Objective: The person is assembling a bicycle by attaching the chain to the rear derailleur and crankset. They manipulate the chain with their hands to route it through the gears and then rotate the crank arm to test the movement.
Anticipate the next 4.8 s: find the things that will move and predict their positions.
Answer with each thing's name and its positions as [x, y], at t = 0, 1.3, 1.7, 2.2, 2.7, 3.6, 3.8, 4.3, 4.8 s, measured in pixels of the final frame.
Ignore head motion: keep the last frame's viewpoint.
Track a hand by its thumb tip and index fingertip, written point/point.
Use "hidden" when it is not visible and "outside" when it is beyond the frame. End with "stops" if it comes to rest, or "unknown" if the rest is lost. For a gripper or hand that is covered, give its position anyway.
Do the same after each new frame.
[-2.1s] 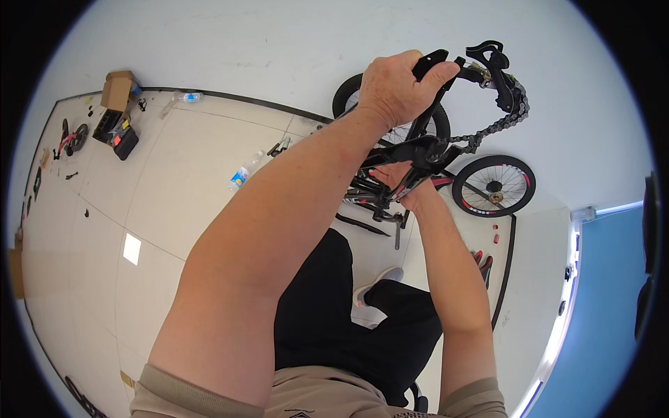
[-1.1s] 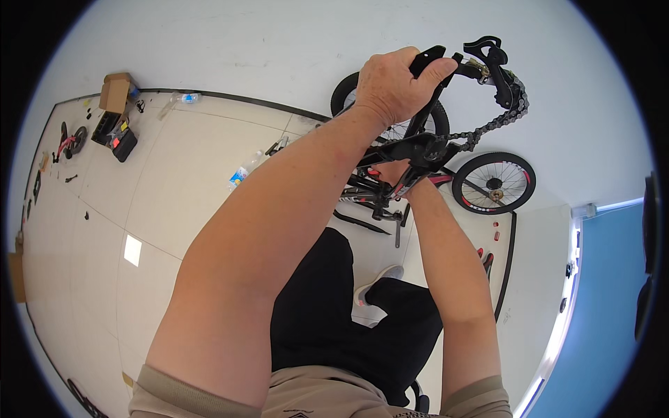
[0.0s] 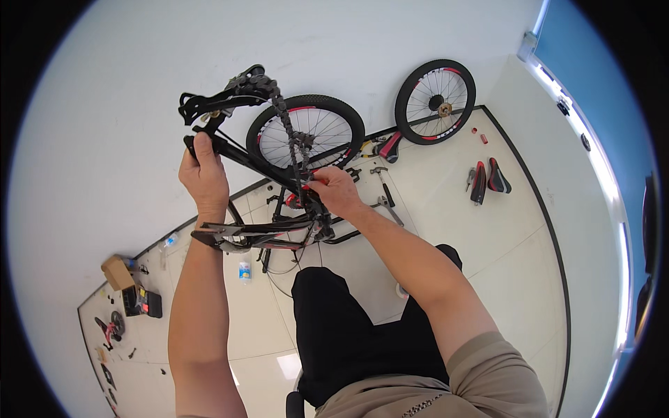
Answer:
black bicycle frame: [293, 209] [303, 205] [305, 209] [308, 210] [303, 208] [304, 200] stops
metal bicycle chain: [291, 134] [282, 135] [296, 133] [291, 133] [279, 137] [256, 151] [271, 135] [264, 144] [240, 158]
left hand: [199, 133]/[214, 153] [192, 133]/[208, 152] [193, 131]/[209, 148] [191, 131]/[206, 151] [186, 132]/[202, 154] [177, 137]/[198, 156] [182, 134]/[200, 153] [179, 137]/[198, 157] [168, 137]/[193, 141]
right hand: [312, 185]/[313, 178] [342, 181]/[344, 185] [343, 178]/[344, 184] [350, 194]/[343, 184] [349, 199]/[341, 186] [347, 196]/[344, 190] [359, 199]/[355, 190] [354, 199]/[349, 195] [337, 201]/[333, 198]

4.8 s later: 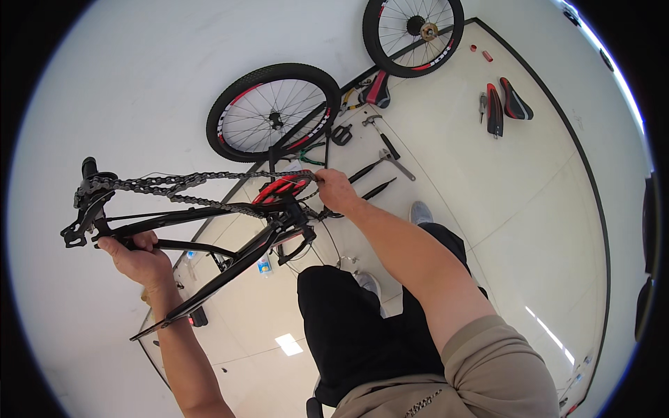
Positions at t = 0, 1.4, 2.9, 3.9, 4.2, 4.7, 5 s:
black bicycle frame: [263, 218] [267, 220] [262, 228] [278, 220] [281, 222] [293, 218] [299, 216]
metal bicycle chain: [199, 179] [195, 174] [222, 155] [243, 154] [250, 157] [276, 133] [284, 119]
left hand: [98, 241]/[124, 219] [98, 239]/[127, 227] [107, 234]/[132, 226] [283, 277]/[280, 271] [283, 221]/[276, 216] [257, 224]/[254, 222] [251, 216]/[250, 214]
right hand: [321, 182]/[316, 179] [314, 196]/[308, 189] [306, 190]/[304, 188] [309, 189]/[306, 188] [309, 188]/[304, 190] [311, 186]/[306, 186] [316, 187]/[310, 187]

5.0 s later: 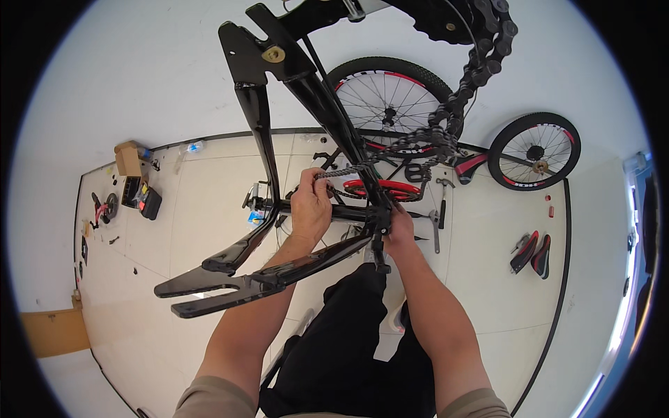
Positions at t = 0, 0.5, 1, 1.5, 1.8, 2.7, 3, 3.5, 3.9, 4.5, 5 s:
black bicycle frame: [350, 211] [349, 211] [350, 213] [350, 213] [344, 212] [335, 207] [336, 207] [336, 207] [337, 202] [332, 201] [342, 206]
metal bicycle chain: [434, 136] [434, 144] [443, 141] [441, 137] [417, 139] [388, 130] [391, 130] [375, 130] [378, 128] [327, 107] [329, 116]
left hand: [324, 178]/[322, 175] [327, 188]/[325, 184] [328, 189]/[327, 187] [329, 185]/[333, 190] [332, 185]/[335, 188] [332, 179]/[331, 173] [341, 182]/[339, 175] [317, 169]/[335, 177] [345, 197]/[338, 170] [334, 189]/[332, 181] [333, 188]/[331, 181]
right hand: [387, 202]/[380, 197] [385, 201]/[378, 196] [386, 201]/[379, 196] [385, 202]/[380, 195] [384, 201]/[378, 195] [380, 201]/[373, 197] [381, 198]/[374, 196] [380, 198]/[373, 196] [378, 198]/[372, 197] [376, 197]/[370, 198] [407, 197]/[412, 181]

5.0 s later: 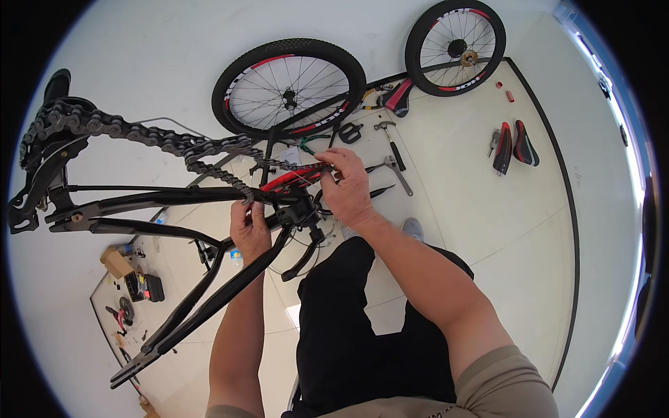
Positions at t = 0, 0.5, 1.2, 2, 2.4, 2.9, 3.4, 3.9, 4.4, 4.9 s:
black bicycle frame: [272, 214] [266, 202] [270, 201] [267, 204] [272, 205] [270, 205] [270, 206] [273, 202] [264, 203] [266, 181]
metal bicycle chain: [214, 147] [202, 109] [204, 122] [194, 119] [199, 117] [217, 119] [216, 120] [233, 115] [258, 107] [289, 82]
left hand: [259, 202]/[254, 197] [255, 191]/[253, 190] [257, 192]/[257, 192] [256, 193]/[254, 192] [256, 193]/[257, 191] [259, 192]/[257, 193] [259, 194]/[258, 190] [271, 200]/[262, 187] [277, 197]/[264, 182] [292, 201]/[253, 174]
right hand: [327, 171]/[321, 154] [320, 163]/[315, 151] [312, 162]/[303, 152] [345, 163]/[335, 156] [333, 173]/[321, 159] [322, 187]/[301, 163] [321, 185]/[300, 161] [320, 188]/[299, 162] [333, 188]/[312, 166] [421, 252]/[416, 236]

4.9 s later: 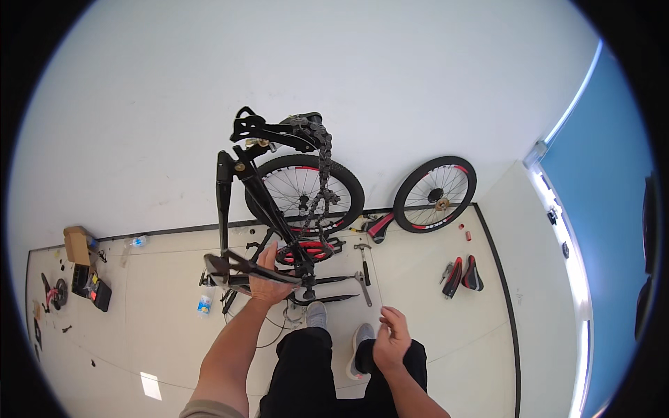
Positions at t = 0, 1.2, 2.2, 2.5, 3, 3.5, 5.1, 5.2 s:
black bicycle frame: [280, 251] [293, 273] [288, 262] [282, 259] [281, 261] [287, 259] [286, 264] [283, 264]
metal bicycle chain: [325, 190] [311, 166] [313, 170] stops
left hand: [292, 274]/[274, 242] [216, 161]/[212, 160] [225, 179]/[219, 174] [227, 182]/[221, 177] [230, 183]/[221, 176] [227, 181]/[221, 177] [243, 184]/[237, 181] [240, 184]/[235, 183]
right hand: [384, 325]/[384, 311] [458, 378]/[461, 366] [466, 372]/[465, 364] [465, 373]/[466, 364] [466, 372]/[467, 364] [466, 373]/[467, 364] [469, 365]/[469, 358] [467, 364]/[467, 357]

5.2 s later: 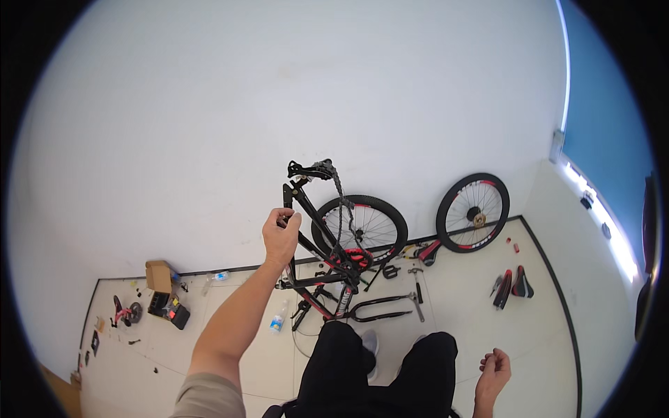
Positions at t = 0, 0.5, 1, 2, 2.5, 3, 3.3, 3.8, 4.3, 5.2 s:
metal bicycle chain: [344, 203] [347, 202] [349, 208] [363, 206] [363, 206] [369, 205] [361, 208] [359, 204] [357, 211] [358, 203]
left hand: [296, 214]/[294, 214] [305, 160]/[279, 149] [317, 165]/[311, 170] [318, 167]/[311, 178] stops
right hand: [493, 356]/[494, 350] [495, 356]/[496, 349] [477, 338]/[477, 332] [345, 220]/[343, 225] [352, 216]/[349, 221] [362, 216]/[375, 218] [354, 217]/[358, 220] [355, 208]/[349, 214] [361, 204]/[350, 219] [364, 205]/[360, 207]

